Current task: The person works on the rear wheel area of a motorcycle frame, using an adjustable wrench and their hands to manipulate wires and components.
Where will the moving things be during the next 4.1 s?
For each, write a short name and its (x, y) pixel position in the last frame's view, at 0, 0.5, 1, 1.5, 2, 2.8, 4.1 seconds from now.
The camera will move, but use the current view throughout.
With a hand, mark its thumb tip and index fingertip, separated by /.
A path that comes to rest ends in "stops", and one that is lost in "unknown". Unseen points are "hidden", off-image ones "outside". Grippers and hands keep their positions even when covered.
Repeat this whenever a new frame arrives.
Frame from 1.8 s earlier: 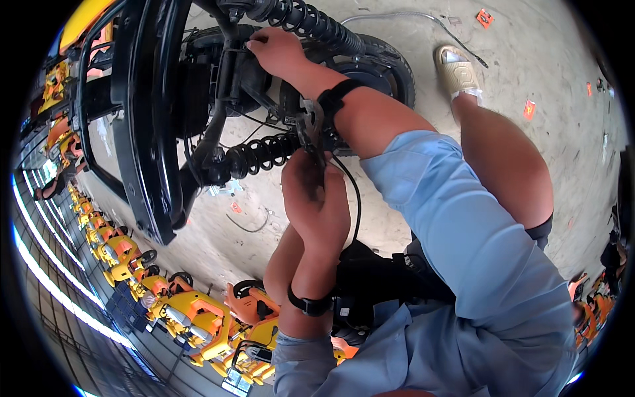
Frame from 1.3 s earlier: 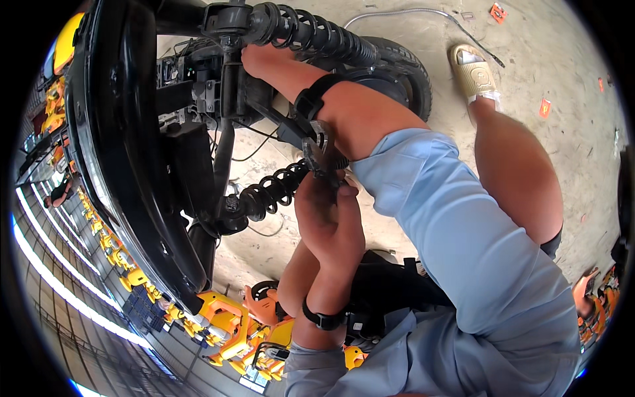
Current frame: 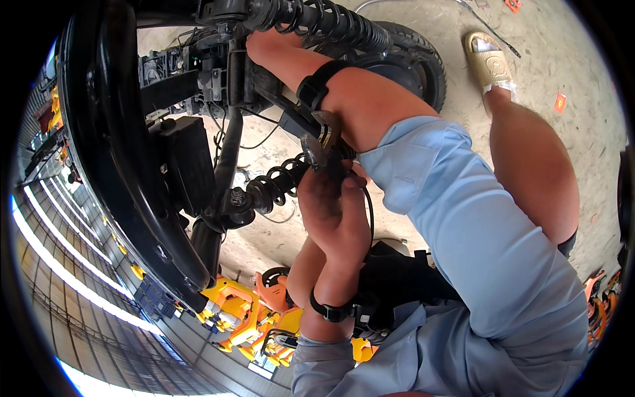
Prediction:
adjustable wrench: (325, 162) (323, 164) (355, 166) (406, 167) (404, 183) (369, 164) (359, 195)
black socket: hidden hidden hidden (540, 185) hidden hidden (455, 155)
silver flange nut: hidden hidden hidden (503, 137) (369, 159) (336, 122) (412, 129)
left hand: (349, 182)/(322, 159) (349, 185)/(325, 164) (375, 192)/(346, 168) (402, 155)/(383, 127) (395, 167)/(377, 127) (357, 148)/(343, 102) (370, 191)/(357, 165)
right hand: (255, 48)/(257, 39) (251, 37)/(252, 34) (308, 83)/(309, 79) (548, 154)/(492, 59) (379, 160)/(367, 141) (357, 133)/(328, 108) (411, 120)/(389, 117)

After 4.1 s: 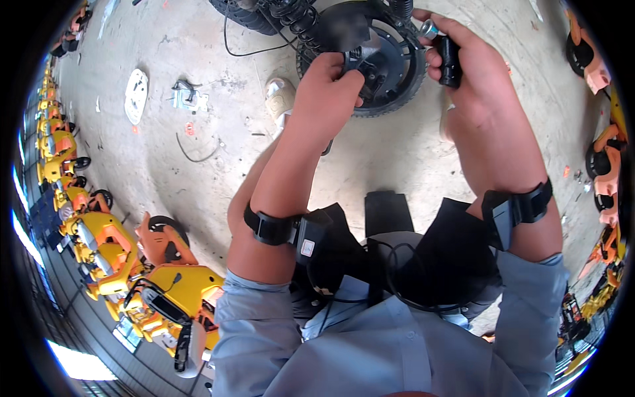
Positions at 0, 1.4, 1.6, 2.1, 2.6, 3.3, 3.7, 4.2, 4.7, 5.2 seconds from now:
adjustable wrench: (339, 84) (381, 192) (280, 96) (350, 247) (320, 92) (381, 71) (367, 60) (395, 56) stops
black socket: (449, 62) (459, 47) (468, 46) (461, 45) (454, 44) (466, 52) (445, 35) (451, 74) (454, 77) (450, 74)
silver flange nut: (429, 30) (438, 19) hidden hidden hidden (434, 25) (416, 28) (423, 28) (426, 39) (427, 36)
left hand: (360, 74)/(349, 64) (359, 181)/(356, 180) (264, 122)/(255, 123) (327, 224)/(335, 205) (317, 101)/(319, 108) (374, 41)/(402, 75) (364, 30)/(384, 54) (402, 56)/(399, 76) stops
right hand: (436, 18)/(415, 20) (443, 7)/(435, 19) outside/(439, 9) outside/(447, 4) outside/(436, 9) (432, 27)/(430, 23) (410, 31)/(414, 18) (424, 25)/(416, 32) (434, 29)/(422, 30) (437, 22)/(423, 36)

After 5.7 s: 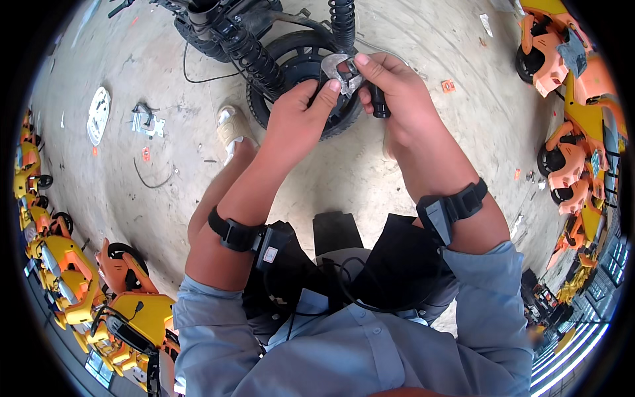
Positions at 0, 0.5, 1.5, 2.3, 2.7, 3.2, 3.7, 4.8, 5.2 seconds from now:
right hand: (360, 56)/(355, 67) (355, 56)/(349, 57) stops

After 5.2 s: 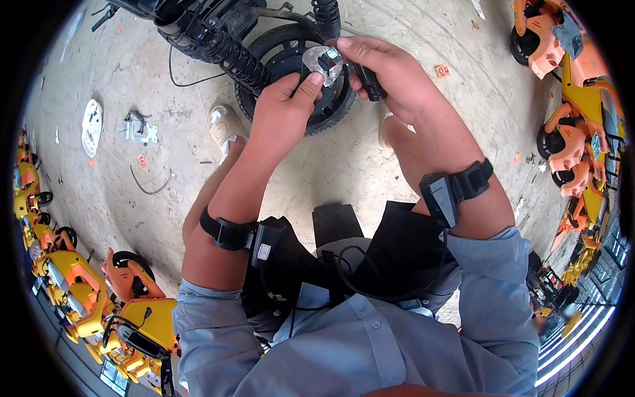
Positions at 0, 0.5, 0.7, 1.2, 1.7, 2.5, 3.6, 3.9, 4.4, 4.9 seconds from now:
adjustable wrench: (312, 76) (306, 87) (307, 89) (307, 76) (312, 79) (317, 76) (313, 75) (312, 83) (304, 82) (284, 60)
black socket: (369, 81) (365, 71) (357, 50) (357, 51) (355, 58) (352, 56) hidden hidden hidden hidden
silver flange nut: (332, 54) (328, 51) (324, 52) (325, 54) (333, 61) (332, 63) (336, 59) (334, 69) (327, 65) (302, 34)
left hand: (318, 75)/(317, 100) (303, 72)/(321, 102) (298, 73)/(320, 104) (309, 71)/(315, 97) (318, 77)/(314, 99) (315, 76)/(313, 98) (317, 77)/(316, 99) (318, 84)/(317, 105) (312, 83)/(312, 103) (292, 56)/(297, 79)
right hand: (343, 44)/(333, 50) (350, 59)/(347, 42) (348, 51)/(348, 28) (360, 64)/(350, 36) (362, 70)/(346, 45) (360, 68)/(344, 47) (339, 53)/(334, 58) (335, 64)/(335, 66) (328, 63)/(328, 63) (302, 31)/(305, 33)

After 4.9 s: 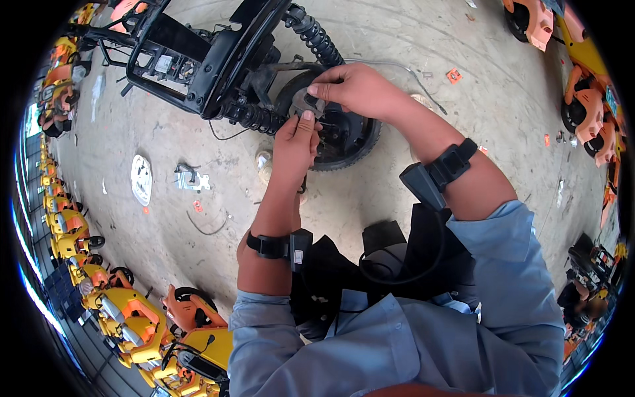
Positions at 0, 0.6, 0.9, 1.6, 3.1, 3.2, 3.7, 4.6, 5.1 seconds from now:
adjustable wrench: (305, 115) (316, 123) (319, 124) (306, 119) (300, 149) (286, 145) (290, 140) (299, 131) (310, 120)
silver flange nut: (313, 92) (326, 105) (328, 103) (318, 96) (311, 131) (298, 124) (304, 118) (315, 109) (321, 98)
left hand: (310, 111)/(320, 128) (323, 122)/(325, 141) (323, 123)/(331, 137) (310, 117)/(323, 129) (304, 155)/(311, 150) (301, 148)/(309, 145) (292, 143)/(302, 154) (308, 137)/(315, 153) (317, 124)/(325, 143)
right hand: (311, 92)/(315, 89) (322, 106)/(326, 98) (325, 110)/(327, 97) (481, 133)/(479, 48) (604, 197)/(619, 185) (604, 202)/(618, 190) (585, 164)/(600, 147) (528, 131)/(535, 73) (387, 96)/(385, 99)

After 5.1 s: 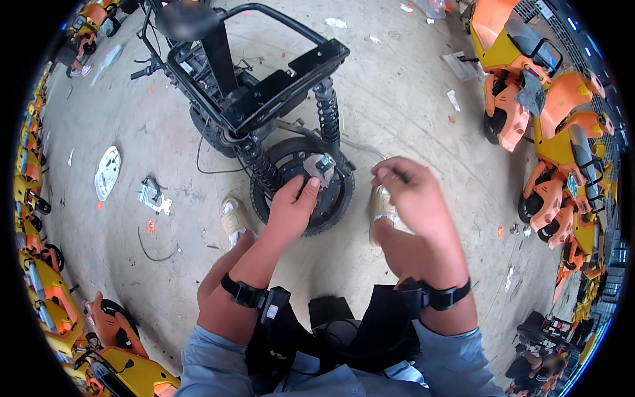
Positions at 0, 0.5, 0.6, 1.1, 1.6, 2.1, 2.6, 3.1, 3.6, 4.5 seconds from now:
adjustable wrench: (312, 177) (315, 191) (313, 188) (321, 195) (323, 200) (319, 195) (313, 181) (313, 179) (330, 174) (333, 183)
black socket: hidden hidden hidden hidden hidden hidden hidden (348, 192) (359, 186) (374, 186)
silver flange nut: (325, 162) (330, 176) (328, 173) (338, 181) (334, 176) (331, 171) (328, 166) hidden hidden (348, 169)
left hand: (317, 181)/(317, 198) (318, 195)/(311, 210) (317, 193)/(311, 210) (326, 201)/(321, 212) (329, 207)/(325, 218) (324, 202)/(319, 214) (318, 186)/(316, 201) (319, 184)/(315, 201) (333, 182)/(329, 194) (335, 186)/(327, 197)
right hand: (380, 167)/(377, 171) (332, 162)/(329, 173) (330, 169)/(329, 167) (337, 186)/(338, 177) (340, 189)/(344, 185) (334, 186)/(340, 182) (324, 168)/(326, 168) (328, 163)/(325, 164) (348, 157)/(343, 161) (359, 157)/(357, 156)

